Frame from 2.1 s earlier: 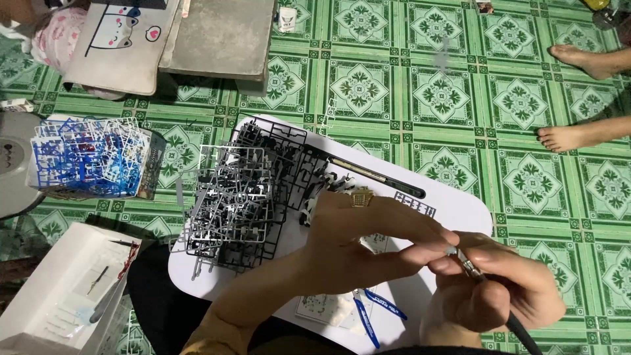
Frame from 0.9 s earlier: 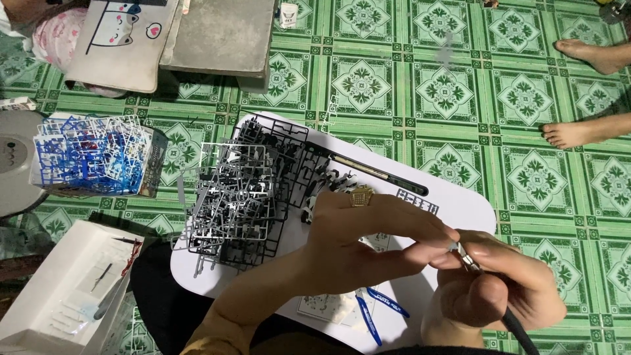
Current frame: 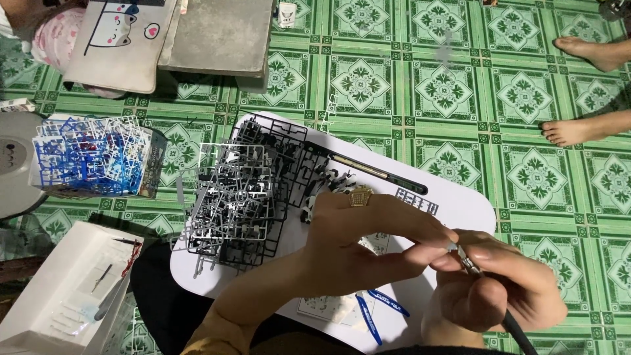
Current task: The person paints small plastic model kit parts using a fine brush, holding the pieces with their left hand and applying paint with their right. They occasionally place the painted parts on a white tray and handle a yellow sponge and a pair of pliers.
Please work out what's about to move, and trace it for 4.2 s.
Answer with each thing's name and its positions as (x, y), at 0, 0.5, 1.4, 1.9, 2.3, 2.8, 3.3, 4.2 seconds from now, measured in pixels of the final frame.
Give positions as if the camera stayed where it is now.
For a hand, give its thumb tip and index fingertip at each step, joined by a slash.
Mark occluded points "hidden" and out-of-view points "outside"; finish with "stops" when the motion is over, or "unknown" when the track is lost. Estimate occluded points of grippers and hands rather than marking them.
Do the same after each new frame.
black-handled hobby knife: (501, 308) (499, 306) (497, 307) (497, 307) (494, 306) (494, 306) (546, 281) (543, 288)
right hand: (501, 295)/(482, 257) (492, 290)/(479, 256) (491, 288)/(478, 255) (490, 286)/(477, 254) (484, 284)/(477, 255) (480, 284)/(473, 253) (511, 276)/(490, 256) (518, 288)/(488, 262)

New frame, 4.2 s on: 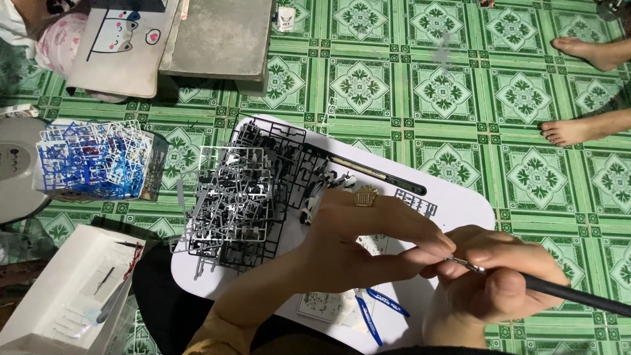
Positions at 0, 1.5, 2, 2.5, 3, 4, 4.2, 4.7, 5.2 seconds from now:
black-handled hobby knife: (540, 285) (544, 284) (545, 286) (546, 285) (546, 288) (548, 289) (547, 288) (544, 287) (526, 286)
small grey plastic model part: (449, 256) (451, 261) (451, 262) (451, 261) (451, 266) (453, 267) (452, 265) (451, 262) (446, 239)
left hand: (432, 267)/(438, 248) (432, 269)/(441, 253) (430, 269)/(439, 252) (432, 268)/(442, 251) (433, 271)/(440, 258) (435, 274)/(440, 262) (435, 272)/(442, 259) (432, 273)/(441, 254) (430, 251)/(432, 231)
right hand: (515, 285)/(485, 260) (516, 281)/(479, 262) (514, 286)/(478, 264) (510, 284)/(477, 262) (514, 289)/(481, 264) (519, 287)/(482, 266) (514, 285)/(478, 265) (507, 283)/(479, 263) (489, 256)/(491, 258)

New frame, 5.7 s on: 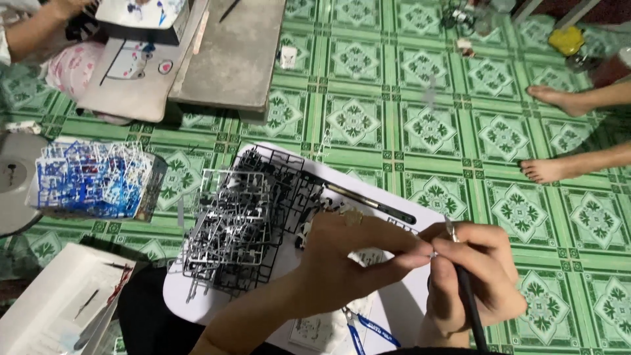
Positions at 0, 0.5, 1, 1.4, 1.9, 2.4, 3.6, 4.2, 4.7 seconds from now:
black-handled hobby knife: (466, 289) (466, 293) (470, 291) (464, 286) (463, 270) (471, 295) (460, 296) (461, 300) (488, 308)
small grey plastic model part: (434, 253) (431, 252) (429, 258) (429, 262) (424, 240) (413, 241) (416, 244) (417, 242) (422, 240)
left hand: (417, 264)/(419, 253) (410, 264)/(418, 256) (419, 267)/(422, 256) (412, 266)/(419, 252) (408, 249)/(411, 237) (403, 259)/(400, 233) (402, 263)/(406, 237) (404, 263)/(404, 238) (411, 256)/(411, 237)
right hand: (438, 259)/(441, 243) (431, 257)/(439, 242) (435, 262)/(436, 241) (430, 261)/(432, 245) (436, 252)/(441, 237) (457, 276)/(459, 255) (439, 288)/(453, 264) (436, 282)/(441, 270) (485, 299)/(468, 267)

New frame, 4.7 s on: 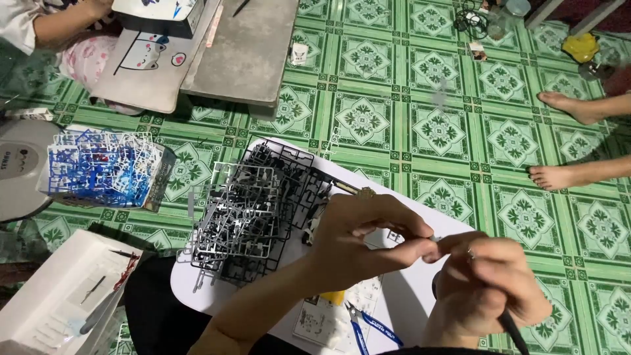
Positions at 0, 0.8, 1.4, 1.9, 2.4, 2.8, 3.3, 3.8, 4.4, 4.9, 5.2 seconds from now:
black-handled hobby knife: (500, 311) (482, 289) (488, 281) (482, 293) (473, 292) (460, 289) (480, 306) (499, 311) (473, 311) (475, 302) (478, 301)
small grey plastic model part: (435, 240) (440, 251) (438, 248) (439, 253) (436, 251) (426, 243) (426, 253) (427, 272) (433, 262) (430, 259) hidden
left hand: (423, 255)/(425, 236) (424, 258)/(430, 247) (420, 257)/(425, 246) (422, 260)/(431, 243) (422, 260)/(424, 248) (412, 243)/(413, 237) (410, 260)/(417, 249) (417, 282)/(421, 264) (421, 275)/(422, 259) (419, 274)/(422, 266) (414, 268)/(419, 263)
right hand: (497, 301)/(479, 270) (448, 260)/(445, 243) (446, 253)/(438, 245) (441, 265)/(441, 246) (435, 263)/(441, 246) (429, 250)/(441, 238) (454, 269)/(461, 254) (478, 287)/(479, 265) (440, 276)/(448, 254) (437, 271)/(439, 254) (430, 266)/(430, 254)

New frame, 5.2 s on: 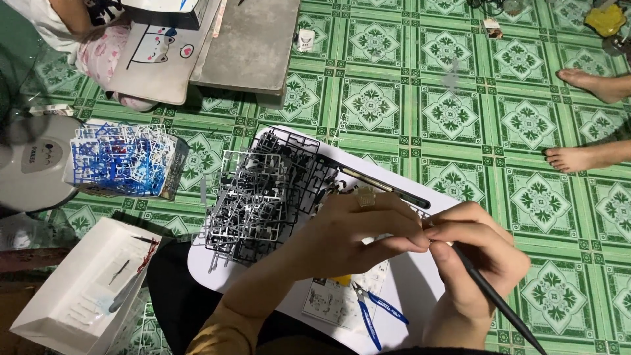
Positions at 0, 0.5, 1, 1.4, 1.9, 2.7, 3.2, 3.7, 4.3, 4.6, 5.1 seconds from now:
black-handled hobby knife: (479, 280) (492, 275) (488, 283) (465, 288) (457, 270) (451, 275) (535, 332) (508, 307) (498, 296) (480, 292) (482, 295)
small grey plastic model part: hidden hidden hidden hidden hidden (389, 265) (437, 262) (435, 242) (429, 234) (428, 238) (429, 242)
left hand: (414, 247)/(419, 242) (413, 250)/(418, 247) (416, 249)/(419, 238) (419, 252)/(418, 242) (414, 256)/(417, 253) (372, 258)/(379, 254) (423, 272)/(428, 260) (421, 250)/(421, 243) (413, 252)/(417, 245) (411, 254)/(416, 251) (411, 257)/(419, 254)
right hand: (431, 246)/(432, 234) (439, 241)/(436, 232) (437, 250)/(436, 235) (431, 253)/(442, 245) (428, 213)/(429, 212) (420, 234)/(417, 222) (490, 287)/(492, 263) (490, 277)/(486, 254) (494, 276)/(484, 253) (462, 285)/(473, 258) (465, 277)/(470, 256)

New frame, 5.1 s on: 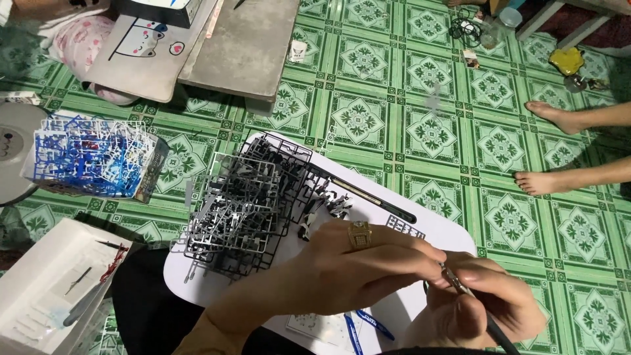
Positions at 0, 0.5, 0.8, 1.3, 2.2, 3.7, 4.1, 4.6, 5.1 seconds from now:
black-handled hobby knife: (485, 319) (484, 316) (482, 314) (478, 306) (469, 283) (491, 321) (488, 315) (483, 310) (484, 311)
left hand: (422, 280)/(434, 277) (420, 275)/(434, 273) (422, 273)/(431, 272) (417, 268)/(429, 271) (419, 265)/(426, 261) (421, 270)/(423, 267) (421, 271)/(427, 268) (418, 269)/(429, 265) (415, 266)/(425, 262)
right hand: (471, 300)/(471, 278) (468, 302)/(466, 277) (465, 297)/(466, 273) (460, 285)/(462, 266) (438, 261)/(449, 246) (473, 297)/(475, 273) (474, 294)/(467, 276) (467, 291)/(464, 269) (468, 287)/(461, 265)

